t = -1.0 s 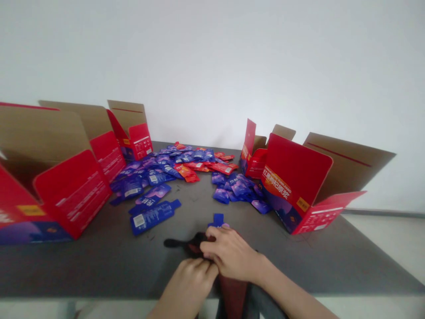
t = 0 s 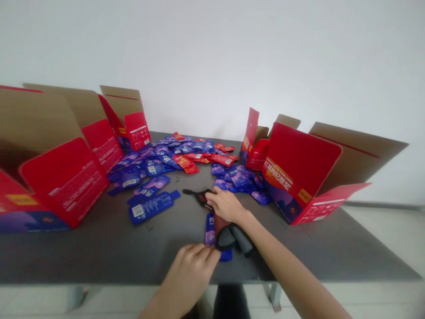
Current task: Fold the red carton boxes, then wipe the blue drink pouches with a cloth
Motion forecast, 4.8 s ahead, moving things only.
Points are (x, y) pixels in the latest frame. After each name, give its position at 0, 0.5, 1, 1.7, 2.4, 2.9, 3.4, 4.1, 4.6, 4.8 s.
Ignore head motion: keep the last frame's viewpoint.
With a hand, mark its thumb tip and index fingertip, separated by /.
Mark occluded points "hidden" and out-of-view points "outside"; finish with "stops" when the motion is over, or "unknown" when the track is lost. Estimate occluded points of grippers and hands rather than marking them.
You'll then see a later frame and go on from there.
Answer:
red and grey cloth with black trim: (226, 230) (254, 226) (229, 284) (227, 273) (226, 270) (223, 228) (222, 229) (345, 297) (341, 301) (342, 313)
blue drink pouch: (211, 232) (205, 226) (207, 214) (205, 212) (206, 212) (205, 226) (206, 226) (237, 160) (242, 179) (236, 199)
left hand: (210, 259)/(217, 261) (188, 242)/(186, 229) (192, 257)/(202, 249) (193, 255)/(204, 252) (193, 254)/(206, 251) (196, 252)/(208, 250) (204, 247)/(210, 251) (233, 161)/(231, 164) (241, 178)/(238, 182) (238, 201)/(234, 208)
right hand: (210, 202)/(209, 202) (254, 183)/(252, 190) (204, 238)/(206, 242) (199, 235)/(200, 238) (201, 234)/(202, 237) (204, 197)/(204, 199) (206, 197)/(205, 198) (354, 260)/(344, 261) (352, 273)/(341, 273) (352, 281)/(340, 279)

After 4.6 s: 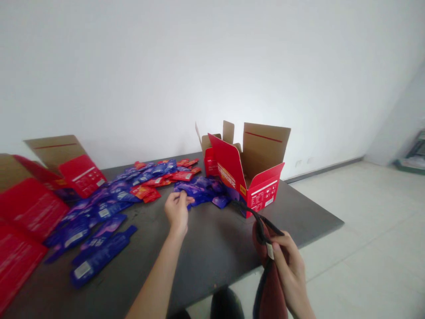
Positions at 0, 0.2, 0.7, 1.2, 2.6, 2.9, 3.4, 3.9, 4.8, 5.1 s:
red and grey cloth with black trim: (269, 273) (271, 284) (285, 296) (271, 285) (162, 280) (155, 293) (152, 307) (166, 247) (165, 289) (173, 288)
blue drink pouch: (191, 191) (183, 214) (204, 221) (207, 216) stops
blue drink pouch: (102, 257) (102, 257) (102, 257) (102, 257) (139, 257) (155, 234) (152, 245) (149, 256) (156, 241) (158, 236)
left hand: (186, 193)/(185, 197) (181, 217)/(180, 225) (205, 234)/(205, 222) (154, 255)/(153, 242) (124, 285)/(131, 268) (125, 290)/(143, 277) (127, 295)/(145, 290) (134, 286)/(148, 281) (136, 286)/(149, 284) (139, 286)/(154, 279)
right hand: (274, 244)/(269, 248) (275, 251)/(270, 253) (288, 262)/(281, 262) (275, 262)/(271, 259) (148, 235)/(148, 241) (128, 266)/(127, 267) (122, 261)/(125, 263) (147, 221)/(149, 222) (133, 255)/(135, 253) (144, 265)/(144, 260)

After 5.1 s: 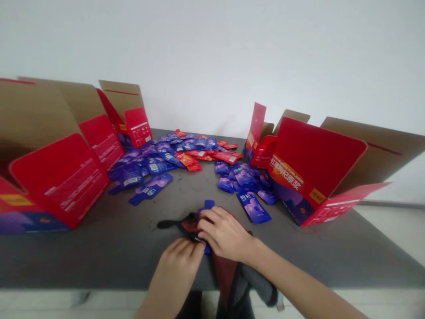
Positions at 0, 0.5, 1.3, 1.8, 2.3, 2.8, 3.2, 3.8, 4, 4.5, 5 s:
red and grey cloth with black trim: (229, 269) (226, 242) (233, 270) (232, 215) (245, 266) (214, 232) (227, 279) (221, 269) (220, 259) (230, 270) (236, 220)
blue drink pouch: (207, 209) (205, 225) (209, 209) (206, 219) (202, 226) (195, 223) (200, 207) (208, 200) (199, 235) (210, 205) (209, 215)
left hand: (192, 251)/(204, 249) (191, 249)/(202, 251) (195, 249)/(206, 251) (199, 231)/(200, 236) (183, 248)/(191, 237) (185, 252)/(197, 246) (184, 252)/(194, 251) (189, 253)/(198, 254) (192, 252)/(202, 252) (196, 250)/(205, 251) (199, 226)/(200, 234)
right hand: (199, 234)/(197, 228) (204, 202)/(202, 206) (205, 234)/(204, 238) (226, 173)/(223, 178) (227, 197)/(223, 205) (197, 206)/(195, 205) (196, 235)/(195, 239) (194, 222)/(192, 224) (194, 223)/(191, 222) (203, 226)/(200, 230) (234, 175)/(232, 182)

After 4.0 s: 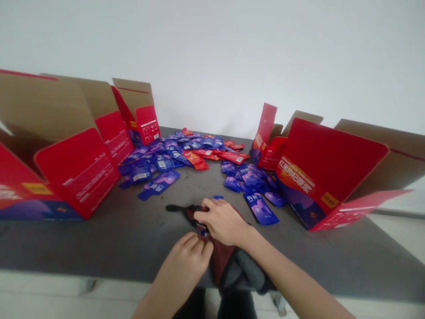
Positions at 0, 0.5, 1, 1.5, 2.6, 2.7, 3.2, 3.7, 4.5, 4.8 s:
red and grey cloth with black trim: (227, 257) (238, 268) (245, 219) (335, 279) (379, 305) (369, 296) hidden hidden (217, 249) (220, 257)
blue drink pouch: (206, 232) (217, 203) (218, 213) (243, 225) (246, 207) stops
blue drink pouch: (160, 184) (160, 184) (160, 184) (160, 184) (160, 184) (160, 184) (178, 182) (186, 203) (196, 230) (199, 227)
left hand: (200, 249)/(208, 249) (204, 246)/(211, 248) (208, 223)/(209, 230) (222, 239)/(233, 221) (228, 225)/(235, 214) (177, 204)/(180, 194) (176, 188)/(181, 183) (193, 219)/(189, 207) (185, 257)/(201, 248) (190, 251)/(205, 244)
right hand: (202, 220)/(198, 218) (212, 223)/(208, 227) (245, 174)/(241, 181) (346, 220)/(337, 226) (398, 288)/(384, 280) (401, 296)/(385, 289) unknown

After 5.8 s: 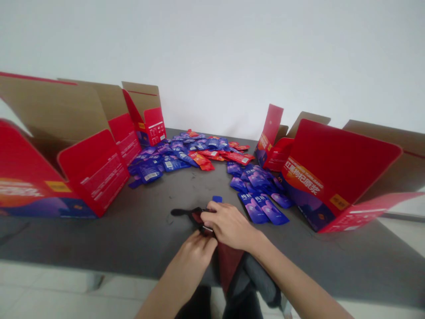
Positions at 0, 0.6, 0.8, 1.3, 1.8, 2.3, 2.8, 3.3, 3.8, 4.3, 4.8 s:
red and grey cloth with black trim: (234, 261) (236, 259) (228, 238) (235, 264) (233, 233) (229, 227) (238, 246) (246, 189) (249, 263) (225, 222) (231, 232)
blue drink pouch: (216, 202) (220, 198) (211, 219) (219, 200) (212, 218) (211, 217) (212, 223) (218, 217) (217, 229) (207, 221) (211, 219)
left hand: (208, 246)/(217, 248) (207, 241)/(216, 243) (210, 242)/(216, 247) (209, 242)/(216, 244) (203, 238)/(214, 232) (212, 240)/(218, 239) (216, 241)/(219, 245) (206, 222)/(203, 221) (200, 242)/(211, 235) (205, 248)/(211, 246) (210, 244)/(215, 245)
right hand: (209, 223)/(206, 225) (209, 216)/(207, 219) (208, 206)/(205, 206) (208, 220)/(205, 221) (213, 197)/(213, 201) (209, 196)/(207, 196) (212, 210)/(209, 210) (249, 152)/(247, 159) (228, 209)/(226, 215) (210, 190)/(208, 190) (211, 202)/(209, 202)

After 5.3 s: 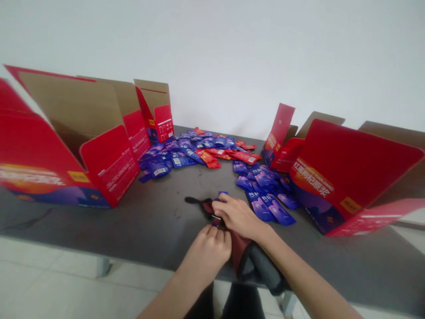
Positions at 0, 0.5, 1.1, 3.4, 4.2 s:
red and grey cloth with black trim: (244, 250) (285, 203) (364, 288) outside (232, 282)
blue drink pouch: (218, 220) (240, 198) (236, 208) (249, 202) (249, 202)
blue drink pouch: hidden hidden hidden (218, 220) (217, 209)
left hand: (219, 241)/(224, 243) (229, 206)/(229, 213) (234, 223)/(239, 220) (218, 217)/(212, 223) (210, 254)/(216, 253)
right hand: (217, 210)/(216, 213) (297, 161)/(293, 168) (369, 221)/(360, 224) outside (209, 234)/(204, 233)

